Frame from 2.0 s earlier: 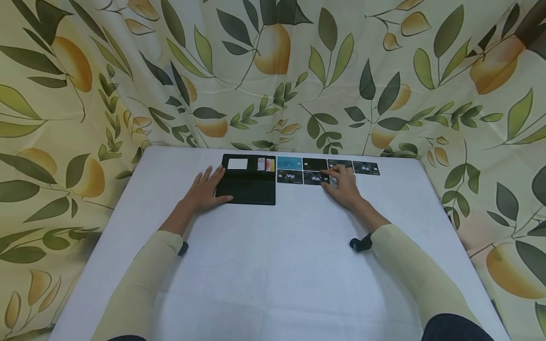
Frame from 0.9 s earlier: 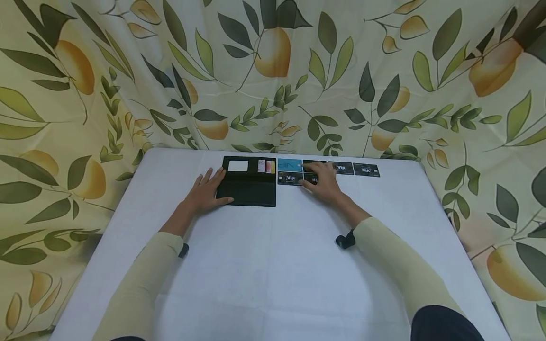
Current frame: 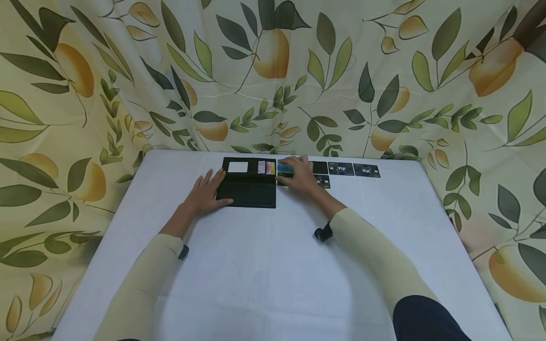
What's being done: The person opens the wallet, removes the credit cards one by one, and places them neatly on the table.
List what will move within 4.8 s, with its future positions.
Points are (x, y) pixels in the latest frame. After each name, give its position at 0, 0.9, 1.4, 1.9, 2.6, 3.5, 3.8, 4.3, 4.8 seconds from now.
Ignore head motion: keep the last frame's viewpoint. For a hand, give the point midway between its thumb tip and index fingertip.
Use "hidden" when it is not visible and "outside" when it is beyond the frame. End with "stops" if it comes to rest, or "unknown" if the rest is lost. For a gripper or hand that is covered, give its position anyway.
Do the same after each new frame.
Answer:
right hand: (287, 169) (273, 167) (270, 167) (268, 167) (270, 166) stops

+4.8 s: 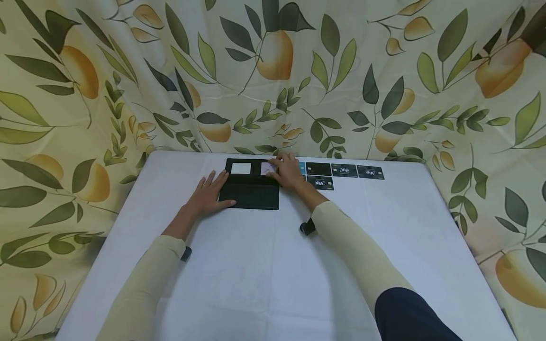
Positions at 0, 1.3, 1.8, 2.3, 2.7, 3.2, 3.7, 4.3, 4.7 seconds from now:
pale pink card: (268, 169) (279, 170) (284, 174) (292, 175) (297, 176) (308, 178) (315, 180) (327, 181) (335, 182)
right hand: (277, 167) (293, 168) (298, 171) (305, 173) (311, 175) (321, 177) (329, 179) (340, 180) (349, 181)

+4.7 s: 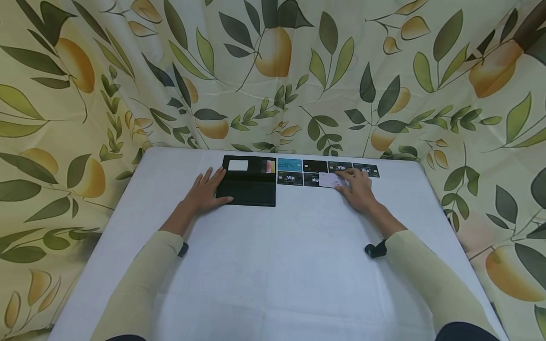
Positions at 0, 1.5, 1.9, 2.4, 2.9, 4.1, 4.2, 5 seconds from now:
pale pink card: (332, 180) (343, 182) stops
right hand: (345, 178) (357, 182) (357, 181) (357, 181) (357, 181) (342, 178) (338, 178) (311, 173)

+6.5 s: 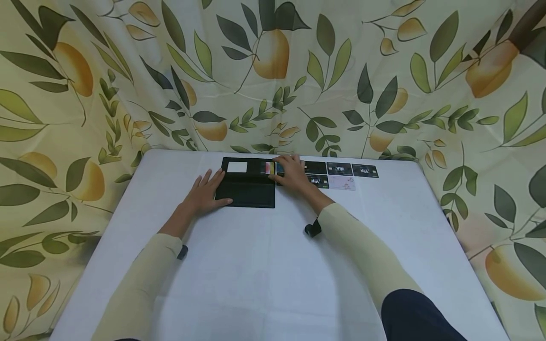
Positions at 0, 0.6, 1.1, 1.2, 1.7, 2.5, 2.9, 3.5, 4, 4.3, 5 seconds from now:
black VIP card: (263, 168) (263, 168) (263, 168) (263, 168) (263, 167) (264, 167) (264, 168) (265, 167) (267, 168) (271, 168) (282, 168)
right hand: (280, 167) (274, 166) (272, 166) (272, 166) (272, 166) (276, 165) (273, 166) (273, 166) (275, 166) (281, 166) (294, 167)

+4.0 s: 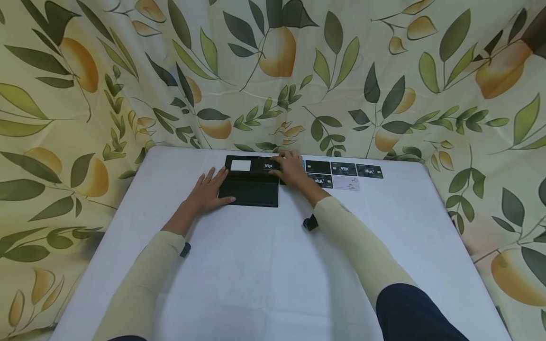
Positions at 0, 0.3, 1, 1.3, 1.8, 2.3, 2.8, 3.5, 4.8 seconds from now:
black VIP card: (270, 167) (275, 167) (286, 167) (289, 169) (296, 171) (306, 174) (319, 175) (338, 180) (363, 183)
right hand: (279, 165) (285, 165) (298, 166) (302, 167) (309, 170) (319, 172) (334, 174) (350, 178) (375, 182)

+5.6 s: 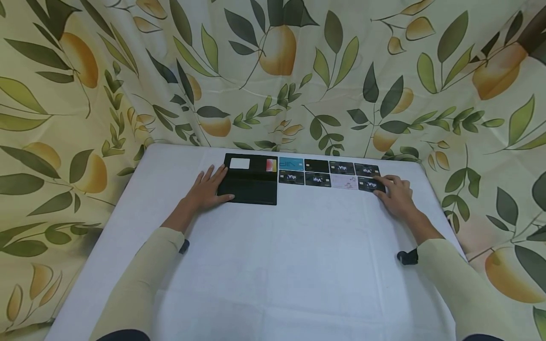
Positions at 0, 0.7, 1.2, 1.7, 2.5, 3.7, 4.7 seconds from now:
right hand: (384, 183) (385, 185) (386, 184) (386, 183) (385, 183) (381, 176) (344, 172)

